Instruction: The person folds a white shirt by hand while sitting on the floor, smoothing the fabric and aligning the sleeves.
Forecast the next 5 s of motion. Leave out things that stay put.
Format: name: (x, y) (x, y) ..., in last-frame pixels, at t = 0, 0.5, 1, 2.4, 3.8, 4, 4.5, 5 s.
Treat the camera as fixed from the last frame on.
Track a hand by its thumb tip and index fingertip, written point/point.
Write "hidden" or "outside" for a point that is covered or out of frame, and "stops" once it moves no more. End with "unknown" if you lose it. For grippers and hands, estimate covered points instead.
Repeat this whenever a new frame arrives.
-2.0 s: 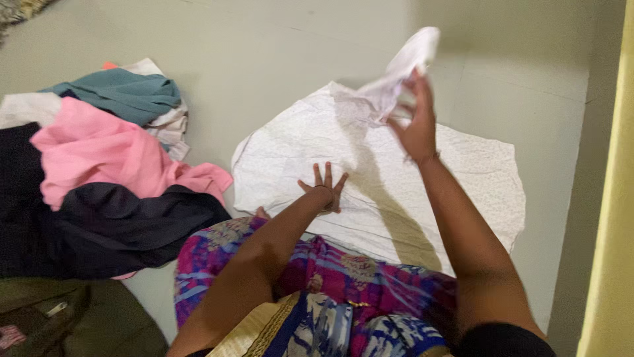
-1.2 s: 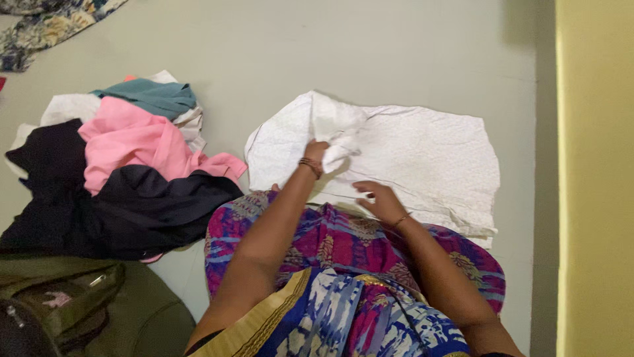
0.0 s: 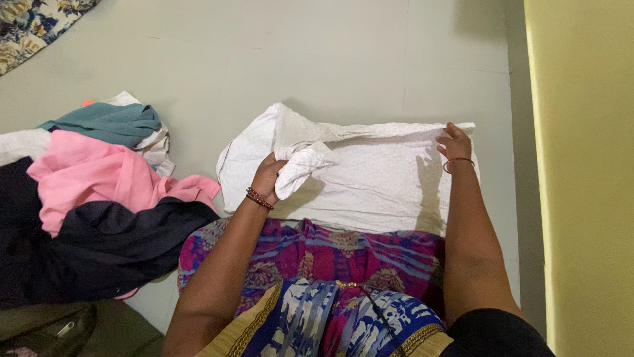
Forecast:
white patterned shirt: (352, 174) (351, 184) (349, 181) (342, 184) (332, 180) (332, 183) (335, 181) (338, 184)
left hand: (289, 162)/(296, 152) (293, 200)/(299, 187) (311, 192)/(302, 175) (265, 130)/(253, 121) (244, 118)/(221, 109) (241, 122)/(227, 108) (269, 140)/(252, 125) unknown
right hand: (437, 139)/(449, 123) (428, 173)/(435, 159) (436, 170)/(454, 160) (450, 161)/(469, 151) (455, 166)/(472, 156) (451, 168)/(481, 155) (438, 189)/(475, 161) (452, 188)/(487, 165)

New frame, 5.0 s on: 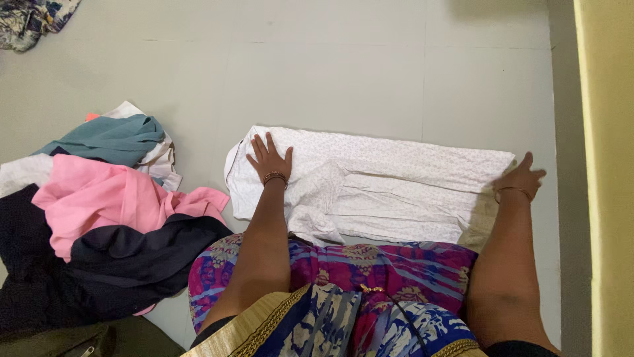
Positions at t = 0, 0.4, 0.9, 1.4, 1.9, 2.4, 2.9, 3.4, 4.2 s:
right hand: (492, 183)/(530, 156) (384, 162)/(380, 147) (388, 172)/(393, 149) (424, 176)/(436, 151) (444, 176)/(460, 151) (438, 169)/(453, 146) (394, 173)/(399, 150) (440, 166)/(459, 144) (470, 169)/(496, 149)

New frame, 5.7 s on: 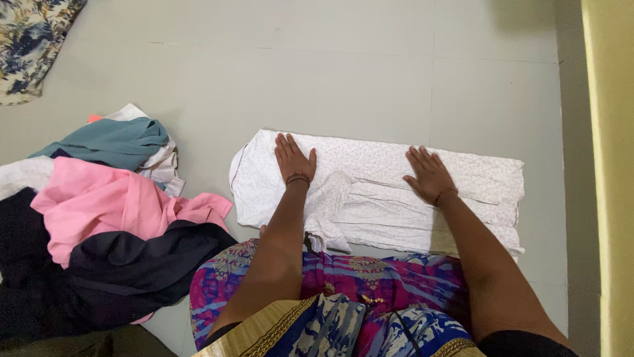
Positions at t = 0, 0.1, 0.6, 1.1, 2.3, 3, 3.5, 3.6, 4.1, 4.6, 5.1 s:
left hand: (313, 149)/(286, 135) (313, 150)/(286, 135) (313, 149)/(287, 135) (307, 144)/(278, 133) (358, 164)/(357, 142) (333, 157)/(325, 136) (307, 148)/(291, 131) stops
right hand: (404, 176)/(408, 152) (412, 177)/(418, 153) (461, 180)/(473, 155) (476, 179)/(496, 156) (361, 168)/(362, 146) (399, 163)/(408, 141) (446, 162)/(464, 141) (452, 162)/(471, 141) (457, 157)/(477, 137) (425, 153)/(449, 132) (402, 158)/(421, 134)

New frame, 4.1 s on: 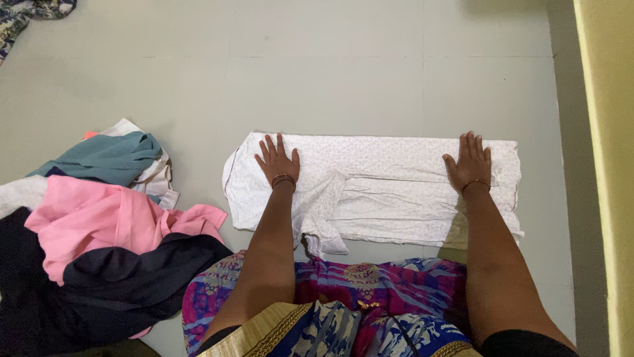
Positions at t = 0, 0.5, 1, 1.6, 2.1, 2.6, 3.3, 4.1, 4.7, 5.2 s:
white patterned shirt: (369, 188) (369, 188) (369, 188) (369, 188) (369, 188) (369, 188) (369, 188) (335, 184) (334, 182) (328, 184)
left hand: (295, 151)/(277, 134) (295, 148)/(278, 133) (294, 148)/(277, 132) (295, 150)/(277, 135) (379, 184)/(374, 161) (377, 185)/(374, 161) (360, 182)/(357, 165) (274, 183)/(285, 167) (279, 180)/(294, 164) (283, 189)/(290, 166)
right hand: (446, 155)/(465, 135) (414, 153)/(437, 130) (391, 158)/(409, 133) (451, 154)/(473, 136) (381, 183)/(388, 157) (429, 173)/(444, 151) (413, 177)/(422, 160) (327, 217)/(317, 204) (322, 218)/(313, 207) (440, 130)/(442, 117)

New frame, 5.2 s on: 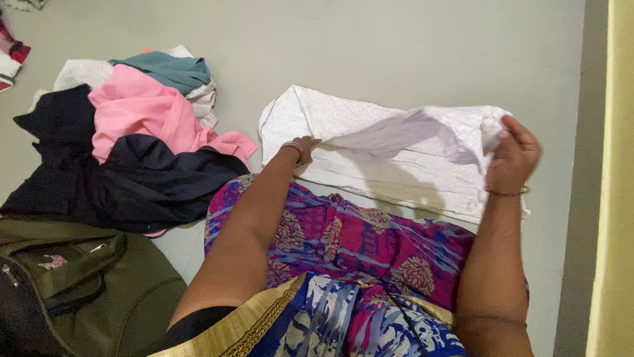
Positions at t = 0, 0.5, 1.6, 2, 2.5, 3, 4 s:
white patterned shirt: (386, 154) (393, 157) (391, 158) (389, 164) (388, 167) (392, 162) (392, 161)
left hand: (308, 162)/(320, 142) (312, 163)/(316, 143) (322, 144)/(322, 134) (312, 124)/(310, 118) (306, 115)/(301, 114) (304, 116)/(299, 110) (304, 114)/(299, 106)
right hand: (501, 134)/(508, 121) (474, 160)/(478, 158) (505, 153)/(505, 147) (483, 193)/(503, 188) (525, 174)/(544, 172) (517, 198)/(534, 178) (538, 175)/(540, 172)

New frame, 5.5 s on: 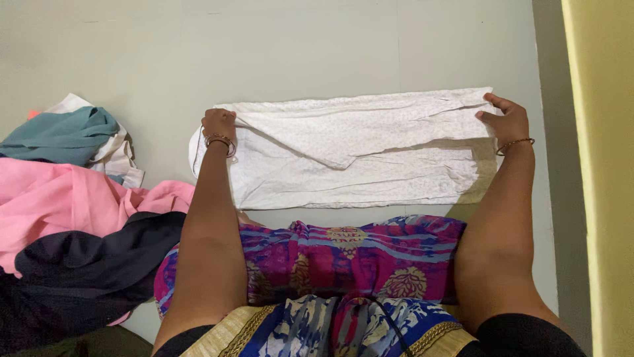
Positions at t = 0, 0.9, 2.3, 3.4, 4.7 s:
left hand: (235, 113)/(234, 119) (335, 170)/(332, 153) (240, 126)/(239, 127) (257, 91)/(253, 80) (270, 106)/(243, 94)
right hand: (476, 115)/(486, 97) (453, 122)/(469, 99) (453, 125)/(461, 107) (459, 109)/(468, 100) (398, 112)/(411, 89)

